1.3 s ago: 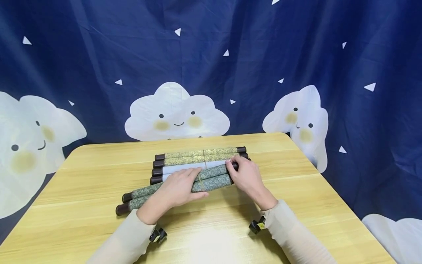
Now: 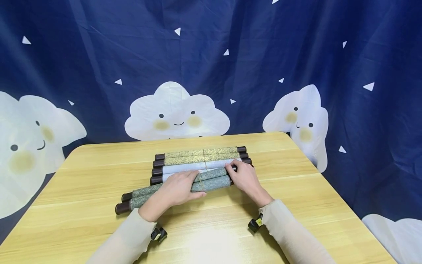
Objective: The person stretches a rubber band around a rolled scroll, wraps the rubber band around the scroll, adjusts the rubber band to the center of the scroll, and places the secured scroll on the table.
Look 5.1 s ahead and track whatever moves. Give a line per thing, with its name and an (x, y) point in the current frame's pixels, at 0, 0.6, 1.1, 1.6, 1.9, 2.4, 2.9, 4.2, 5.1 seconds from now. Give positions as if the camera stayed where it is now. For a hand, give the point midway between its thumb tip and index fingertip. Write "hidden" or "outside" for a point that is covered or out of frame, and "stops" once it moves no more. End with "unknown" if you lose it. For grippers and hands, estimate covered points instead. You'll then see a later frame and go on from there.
green patterned scroll: (180, 188) (178, 190) (180, 189) (185, 186) (183, 187) (181, 187) (186, 185) (184, 185) (188, 183)
right hand: (226, 166) (224, 168) (226, 165) (229, 163) (228, 163) (227, 164) (229, 162) (229, 162) (233, 160)

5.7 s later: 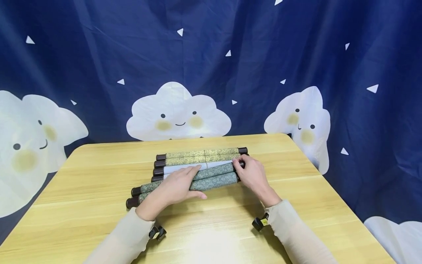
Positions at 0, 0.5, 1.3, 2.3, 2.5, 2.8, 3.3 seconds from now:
green patterned scroll: (189, 183) (190, 183) (195, 182) (200, 187) (202, 187) (206, 188) hidden
tan rubber band: hidden hidden (196, 182) (199, 188) (203, 188) (209, 188) hidden
left hand: (201, 181) (196, 182) (191, 184) (187, 190) (191, 190) (196, 192) unknown
right hand: (234, 161) (235, 160) (236, 160) (238, 179) (241, 181) (245, 184) unknown

